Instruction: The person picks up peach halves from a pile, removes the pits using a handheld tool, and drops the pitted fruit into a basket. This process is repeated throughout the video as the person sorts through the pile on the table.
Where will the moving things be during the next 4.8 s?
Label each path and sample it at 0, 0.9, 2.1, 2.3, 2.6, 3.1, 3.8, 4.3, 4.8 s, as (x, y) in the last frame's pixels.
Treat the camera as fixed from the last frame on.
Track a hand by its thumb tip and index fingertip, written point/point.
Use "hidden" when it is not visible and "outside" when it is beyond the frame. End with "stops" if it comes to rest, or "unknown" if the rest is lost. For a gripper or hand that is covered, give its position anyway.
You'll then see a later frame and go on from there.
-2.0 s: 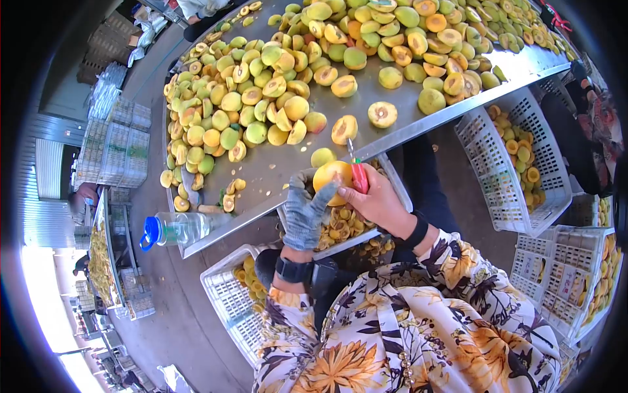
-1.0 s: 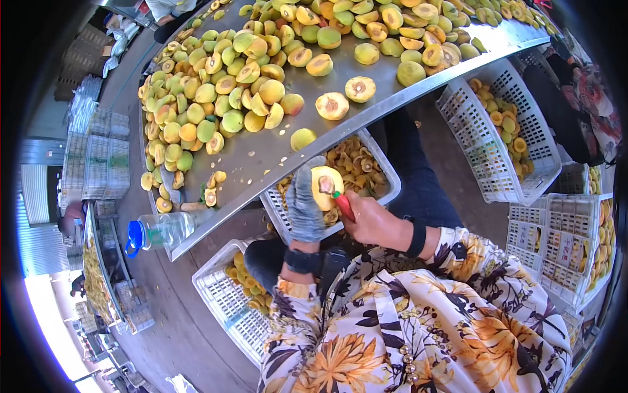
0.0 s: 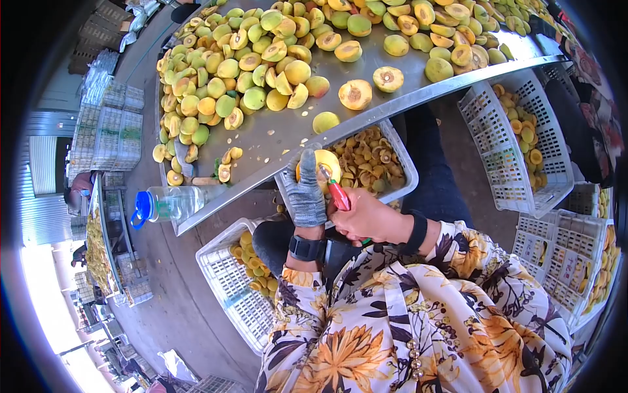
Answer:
red-handled pitting tool: (338, 194) (330, 201) (318, 213) (322, 218) (317, 216) (321, 214) (382, 192) (348, 180) (349, 188)
yellow peach half: (324, 168) (321, 178) (308, 188) (308, 194) (302, 194) (284, 194) hidden hidden hidden
yellow-green peach half: (326, 123) (326, 123) (326, 123) (326, 123) (326, 123) (326, 123) (310, 139) (295, 156) (329, 167)
left hand: (303, 157)/(303, 152) (300, 164)/(305, 160) (291, 166)/(296, 164) (284, 169)/(302, 166) (282, 170)/(289, 161) (264, 188)/(271, 180) (341, 121)/(319, 109) (266, 139)/(300, 131) (299, 146)/(328, 144)
right hand: (336, 220)/(334, 215) (327, 230)/(327, 225) (323, 244)/(318, 240) (324, 238)/(321, 235) (319, 246)/(314, 242) (320, 239)/(317, 234) (378, 209)/(381, 181) (348, 195)/(347, 172) (351, 205)/(352, 187)

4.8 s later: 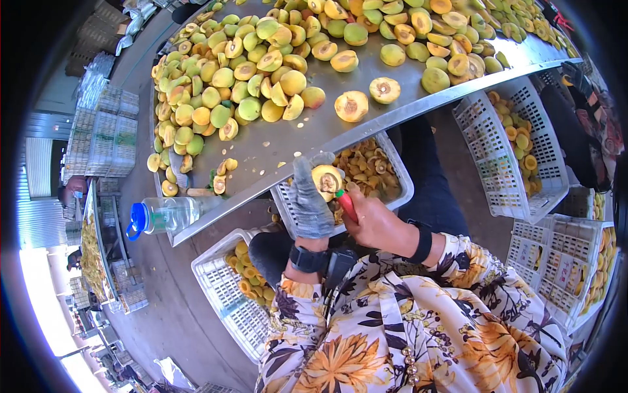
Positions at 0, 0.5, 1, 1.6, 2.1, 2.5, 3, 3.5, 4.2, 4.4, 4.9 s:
red-handled pitting tool: (345, 202) (338, 200) (340, 211) (331, 215) (335, 219) (357, 209) (402, 182) (348, 164) (347, 207) (344, 203) (332, 216)
yellow-green peach half: (326, 182) (316, 183) (324, 193) (315, 192) (297, 193) hidden hidden hidden hidden hidden hidden
orange-yellow peach half: (351, 106) (351, 106) (351, 106) (351, 106) (351, 106) (351, 106) (360, 106) (319, 167) (337, 184) (330, 184) (327, 190)
left hand: (295, 162)/(324, 159) (285, 159)/(313, 160) (301, 157)/(330, 172) (291, 162)/(316, 171) (266, 178)/(288, 179) (245, 205)/(232, 196) (368, 114)/(355, 95) (284, 157)/(308, 149) (315, 158)/(335, 158) (323, 162)/(338, 162) (305, 166)/(315, 161)
right hand: (348, 219)/(349, 201) (342, 213)/(342, 201) (346, 222)/(347, 211) (337, 233)/(334, 226) (343, 245)/(331, 244) (368, 216)/(364, 205) (392, 198)/(397, 171) (337, 177)/(337, 171) (348, 221)/(351, 210) (345, 218)/(347, 209) (335, 241)/(331, 238)

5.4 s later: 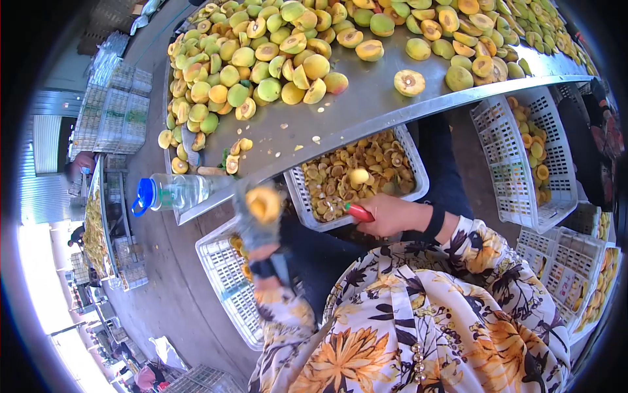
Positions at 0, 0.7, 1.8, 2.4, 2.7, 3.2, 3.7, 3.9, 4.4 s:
red-handled pitting tool: (357, 211) (410, 181) (355, 186) (352, 199) (348, 202) (344, 212) (342, 208) (344, 204) (343, 210)
yellow peach half: (315, 91) (321, 89) (337, 165) (333, 180) (336, 182) (335, 190) (329, 184) (327, 184) (332, 186)
left hand: (276, 202)/(250, 186) (334, 83)/(325, 85) (314, 157)/(323, 142) (329, 153)/(343, 156) (315, 157)/(327, 156) (329, 165)/(338, 170) (311, 161)/(325, 165) (307, 161)/(325, 161) (316, 162)/(324, 163)
right hand: (363, 230)/(360, 224) (402, 194)/(409, 184) (348, 203)/(358, 191) (353, 216)/(355, 207) (348, 216)/(351, 210) (345, 237)/(341, 235) (344, 236)/(335, 233) (350, 228)/(342, 225) (348, 239)/(342, 238)

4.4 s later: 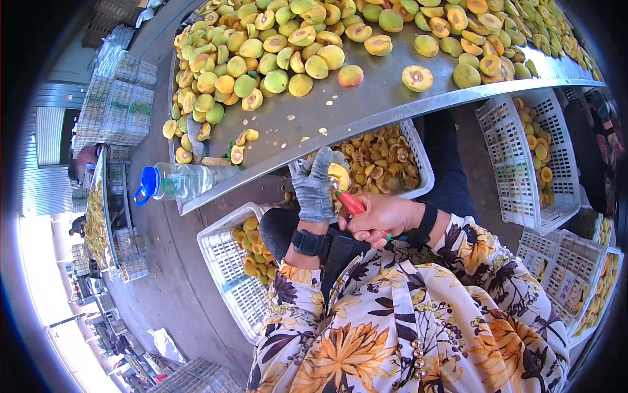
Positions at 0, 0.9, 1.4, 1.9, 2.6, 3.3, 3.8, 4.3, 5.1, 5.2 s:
red-handled pitting tool: (349, 201) (371, 190) (417, 190) (369, 168) (370, 191) (363, 193) (361, 196) (356, 207) (412, 191) (409, 190)
red-blushed peach half: (350, 76) (350, 76) (350, 104) (350, 144) (362, 169) (350, 171) (344, 176) (285, 182) hidden hidden
yellow peach half: (300, 84) (300, 84) (300, 84) (300, 84) (300, 84) (300, 84) (300, 84) (300, 84) (315, 112) (318, 118)
left hand: (323, 152)/(331, 154) (244, 207)/(237, 205) (368, 78)/(355, 63) (327, 125)/(343, 124) (351, 129)/(369, 146) (332, 133)/(350, 150) (326, 139)/(348, 164) (257, 169)/(275, 168) (315, 86)/(300, 66) (312, 90)/(295, 75)
right hand: (353, 231)/(348, 230) (376, 207)/(380, 186) (410, 206)/(417, 180) (369, 183)/(376, 169) (370, 202)/(374, 194) (366, 211)/(366, 202) (360, 226)/(353, 222) (359, 233)/(351, 228) (410, 204)/(412, 185) (409, 202)/(411, 184)

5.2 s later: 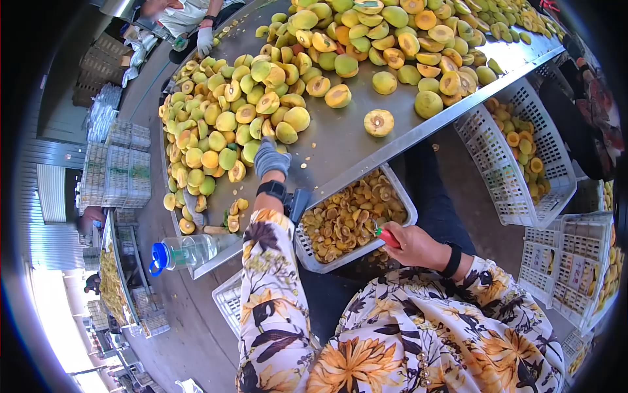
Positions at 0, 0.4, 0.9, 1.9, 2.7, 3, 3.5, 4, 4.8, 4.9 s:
red-handled pitting tool: (386, 236) (343, 227) (364, 237) (339, 248) (332, 250) (332, 246) (341, 252) (349, 239) (422, 180) (403, 170)
yellow peach half: (292, 188) (302, 207) (351, 221) (327, 229) (321, 230) (321, 222) (289, 231) hidden hidden hidden
pale yellow peach half: (379, 123) (379, 123) (379, 123) (379, 123) (379, 123) (379, 123) (379, 123) (379, 123) (372, 136) (371, 157)
left hand: (286, 155)/(269, 143) (279, 191)/(301, 186) (333, 200)/(349, 199) (311, 211)/(322, 209) (308, 211)/(316, 209) (304, 203)/(312, 204) (260, 219)/(287, 209) (270, 273)/(260, 264) (380, 149)/(369, 112) (374, 168)/(367, 126)
right hand: (387, 247)/(386, 230) (343, 241)/(345, 224) (362, 249)/(364, 236) (340, 267)/(339, 264) (332, 271)/(326, 270) (335, 264)/(329, 262) (350, 262)/(347, 257) (350, 253)/(354, 243) (407, 194)/(414, 174) (388, 185)/(394, 167)

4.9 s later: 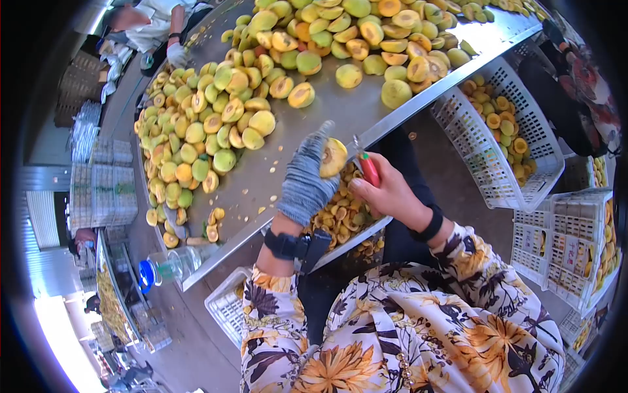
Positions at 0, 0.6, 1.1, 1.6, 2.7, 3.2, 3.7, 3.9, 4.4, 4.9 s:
red-handled pitting tool: (368, 167) (322, 215) (333, 238) (318, 243) (297, 269) (326, 251) (347, 235) (323, 227) (326, 238) (328, 249)
pale yellow peach half: (333, 157) (295, 214) (316, 222) (295, 236) (282, 236) hidden hidden hidden hidden hidden
yellow peach half: (252, 139) (252, 139) (252, 139) (252, 139) (252, 139) (252, 139) (253, 145) (244, 198) (301, 234) (303, 241)
left hand: (338, 168)/(325, 125) (278, 212)/(284, 199) (297, 209)/(308, 199) (280, 220)/(292, 211) (260, 222)/(275, 217) (221, 257)/(210, 252) (250, 145)/(244, 135) (247, 206)/(240, 186) (286, 230)/(294, 221) (276, 233)/(284, 222)
right hand: (352, 184)/(359, 165) (319, 228)/(327, 212) (335, 250)/(336, 240) (322, 256)/(322, 248) (306, 286)/(297, 284) (333, 259)/(332, 243) (347, 247)/(349, 234) (320, 249)/(318, 241) (320, 259)/(319, 253) (327, 264)/(332, 246)

